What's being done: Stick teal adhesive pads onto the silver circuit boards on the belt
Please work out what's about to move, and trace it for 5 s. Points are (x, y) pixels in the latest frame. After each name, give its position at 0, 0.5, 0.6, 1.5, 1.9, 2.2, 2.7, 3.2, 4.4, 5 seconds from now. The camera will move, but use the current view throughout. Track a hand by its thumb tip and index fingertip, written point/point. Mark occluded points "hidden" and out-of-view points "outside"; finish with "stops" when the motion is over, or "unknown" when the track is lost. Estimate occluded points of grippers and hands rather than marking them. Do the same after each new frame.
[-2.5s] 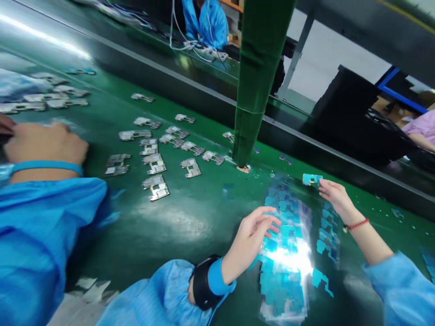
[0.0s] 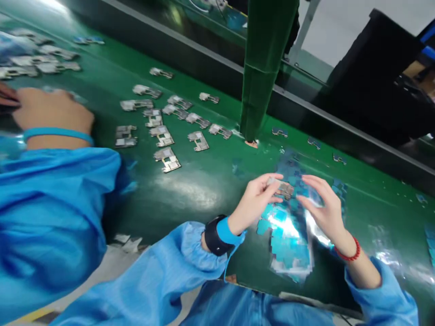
silver circuit board: (281, 189) (275, 223) (270, 231) (264, 242) (265, 244) (264, 244) (263, 237) (264, 236) (263, 244) (276, 201)
teal adhesive pad: hidden (307, 201) (306, 202) (298, 210) (299, 211) (299, 210) (293, 218) (316, 234) (301, 208) (310, 201)
left hand: (283, 182)/(283, 176) (288, 201)/(288, 209) (293, 204)/(292, 216) (296, 216)/(295, 225) (294, 217)/(294, 228) (297, 214)/(293, 223) (296, 210)/(282, 222) (296, 208)/(280, 219) (295, 202)/(285, 216) (282, 190)/(281, 190)
right hand: (297, 200)/(298, 186) (318, 202)/(323, 191) (317, 203)/(320, 193) (307, 209)/(301, 209) (320, 205)/(315, 205) (310, 217)/(305, 215) (299, 222)/(296, 216) (324, 231)/(322, 237) (313, 216)/(314, 218) (320, 212)/(323, 210)

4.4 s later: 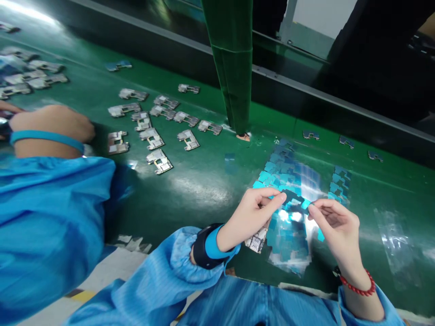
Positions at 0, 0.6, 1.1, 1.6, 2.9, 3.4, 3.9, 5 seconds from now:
silver circuit board: (258, 238) (273, 194) (289, 195) (293, 199) stops
teal adhesive pad: (296, 201) (307, 193) (302, 195) (296, 194) (297, 204) stops
left hand: (288, 195)/(279, 210) (276, 183)/(276, 183) (285, 186)/(288, 185) (295, 192)/(300, 188) (282, 206)/(295, 193) (285, 208)/(296, 192) stops
right hand: (309, 208)/(311, 210) (318, 203)/(321, 201) (312, 204)/(313, 205) (306, 206)/(308, 205) (313, 207)/(314, 207) stops

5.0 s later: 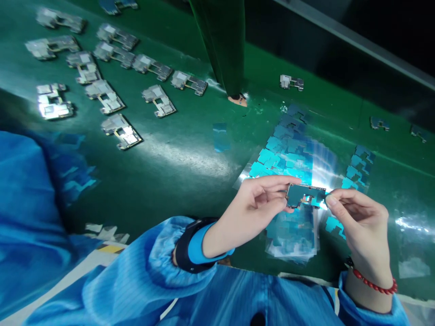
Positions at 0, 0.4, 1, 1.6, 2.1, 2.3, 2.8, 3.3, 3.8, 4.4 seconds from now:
left hand: (295, 203)/(310, 184) (294, 203)/(309, 184) (294, 206)/(310, 183) (292, 198)/(305, 183) (292, 199)/(307, 184) (292, 197)/(307, 185) (291, 192)/(304, 182) (292, 199)/(308, 182) stops

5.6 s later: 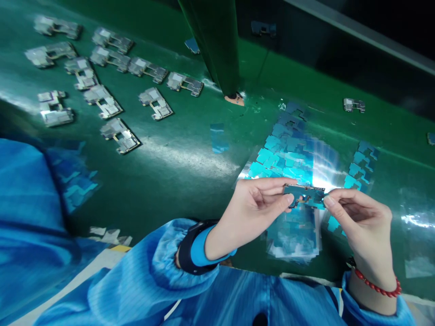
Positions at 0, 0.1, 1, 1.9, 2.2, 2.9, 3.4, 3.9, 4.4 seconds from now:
silver circuit board: (304, 197) (304, 197) (307, 198) (313, 211) (312, 224) hidden hidden (303, 235) (294, 218)
teal adhesive pad: (304, 195) (304, 195) (307, 195) (312, 208) (312, 221) hidden hidden (302, 240) (293, 223)
left hand: (299, 199)/(300, 184) (298, 199)/(300, 184) (299, 199)/(299, 183) (304, 193)/(299, 182) (304, 192)/(299, 183) (331, 248)/(310, 215) (330, 244)/(303, 215) (323, 228)/(300, 206) (320, 218)/(302, 197)
right hand: (323, 201)/(325, 200) (323, 202)/(325, 201) (322, 201)/(326, 200) (310, 191)/(304, 187) (318, 200)/(304, 189) (322, 201)/(306, 200) (318, 194)/(307, 200) (320, 189)/(307, 194) (313, 194)/(308, 195)

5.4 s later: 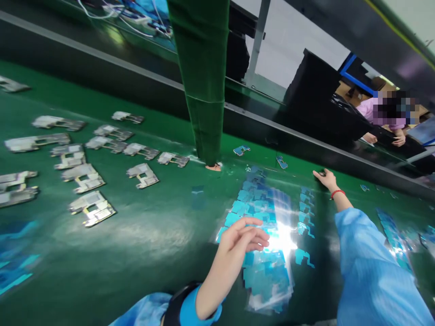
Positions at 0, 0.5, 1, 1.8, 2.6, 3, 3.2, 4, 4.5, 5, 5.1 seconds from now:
silver circuit board: (322, 173) (270, 215) (246, 211) (251, 222) (257, 229) (254, 226) (255, 225) (257, 230) (253, 229) (253, 226) (250, 224)
teal adhesive pad: hidden hidden hidden hidden (262, 214) (266, 221) (267, 222) (277, 230) (267, 228) (269, 233) (270, 234)
left hand: (262, 226)/(263, 226) (273, 224)/(277, 209) (251, 209)/(255, 218) (263, 222)/(263, 228) (267, 234)/(261, 258) (267, 229)/(269, 241) (265, 229)/(268, 244) (264, 230)/(268, 242) (262, 232)/(265, 245) (260, 228)/(266, 232) (257, 226)/(263, 230)
right hand: (319, 169)/(322, 166) (267, 212)/(269, 201) (277, 239)/(286, 216) (282, 243)/(280, 232) (270, 239)/(267, 229) (274, 237)/(267, 229) (271, 240)/(269, 227) (295, 221)/(290, 225) (276, 235)/(266, 223) (277, 236)/(275, 240) (282, 237)/(281, 242)

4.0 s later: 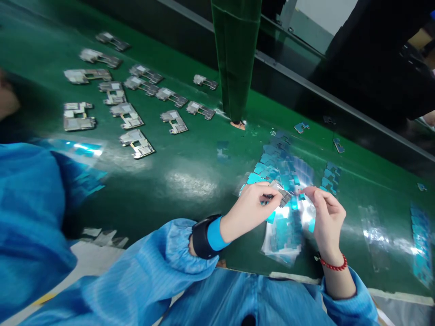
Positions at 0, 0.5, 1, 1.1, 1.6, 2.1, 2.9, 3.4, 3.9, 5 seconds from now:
silver circuit board: (279, 193) (274, 191) (274, 187) (271, 185) (241, 163) (276, 187) (279, 185) (283, 194) stops
teal adhesive pad: (294, 198) (284, 194) (286, 200) (287, 201) (299, 202) (288, 190) (289, 186) (292, 189) (285, 195) (283, 194)
left hand: (282, 196)/(285, 207) (280, 197)/(281, 209) (278, 193)/(283, 198) (276, 191)/(280, 196) (253, 173)/(256, 180) (282, 191)/(281, 200) (278, 182)/(281, 191) (275, 195)/(284, 180) (273, 200)/(283, 182) (274, 208)/(283, 183)
right hand: (316, 194)/(309, 197) (293, 203)/(285, 190) (294, 205)/(292, 207) (299, 206)/(297, 210) (307, 208)/(309, 195) (304, 196)/(304, 192) (305, 196)/(306, 196) (306, 194)/(306, 193) (299, 198)/(300, 196) (297, 197)/(298, 196)

